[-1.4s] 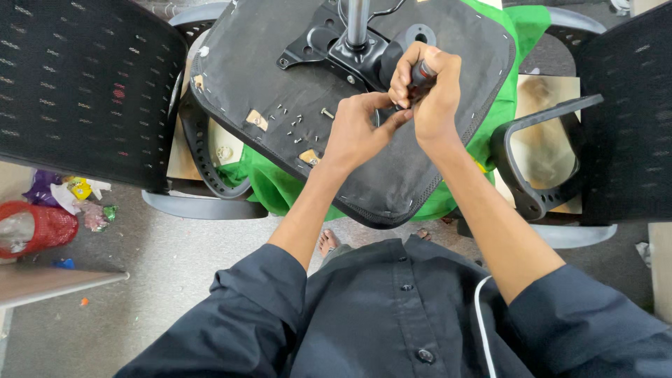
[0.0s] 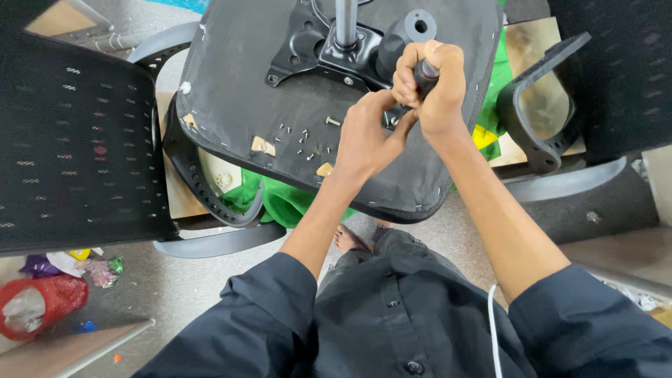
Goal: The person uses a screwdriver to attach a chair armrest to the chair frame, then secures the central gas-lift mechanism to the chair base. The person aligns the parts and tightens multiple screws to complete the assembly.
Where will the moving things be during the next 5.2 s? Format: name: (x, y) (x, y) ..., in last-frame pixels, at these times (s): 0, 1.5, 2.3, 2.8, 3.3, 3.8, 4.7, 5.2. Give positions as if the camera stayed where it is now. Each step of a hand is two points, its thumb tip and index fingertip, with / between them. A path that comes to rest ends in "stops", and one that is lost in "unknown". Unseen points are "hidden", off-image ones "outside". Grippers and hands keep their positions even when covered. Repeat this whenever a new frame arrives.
red and black screwdriver: (425, 76) (448, 54) (442, 65) (440, 63) (448, 70) (441, 76) (441, 66) (445, 63)
left hand: (414, 116)/(403, 100) (388, 133)/(388, 119) (409, 140)/(402, 116) (408, 132)/(399, 121) (404, 129)/(400, 121) stops
right hand: (437, 45)/(417, 83) (429, 69)/(442, 35) (431, 95)/(429, 61) (419, 87)/(429, 53) (423, 78)/(437, 59) (427, 91)/(421, 49) (418, 75)/(428, 42) (437, 76)/(434, 36)

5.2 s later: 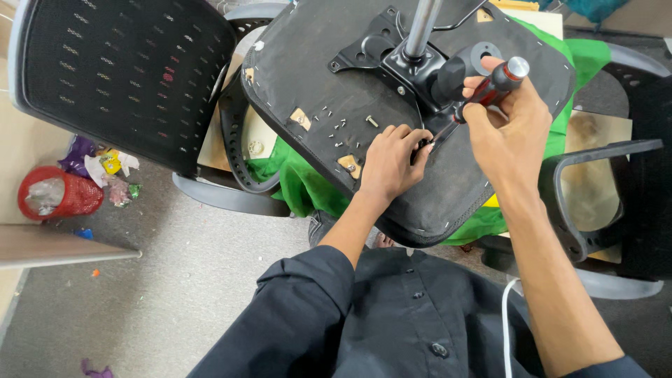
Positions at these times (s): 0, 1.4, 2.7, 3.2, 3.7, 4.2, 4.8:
right hand: (474, 101)/(483, 65) (474, 105)/(489, 61) (471, 105)/(488, 63) (463, 103)/(492, 66) (467, 98)/(497, 72) (465, 101)/(486, 75) (465, 103)/(485, 70)

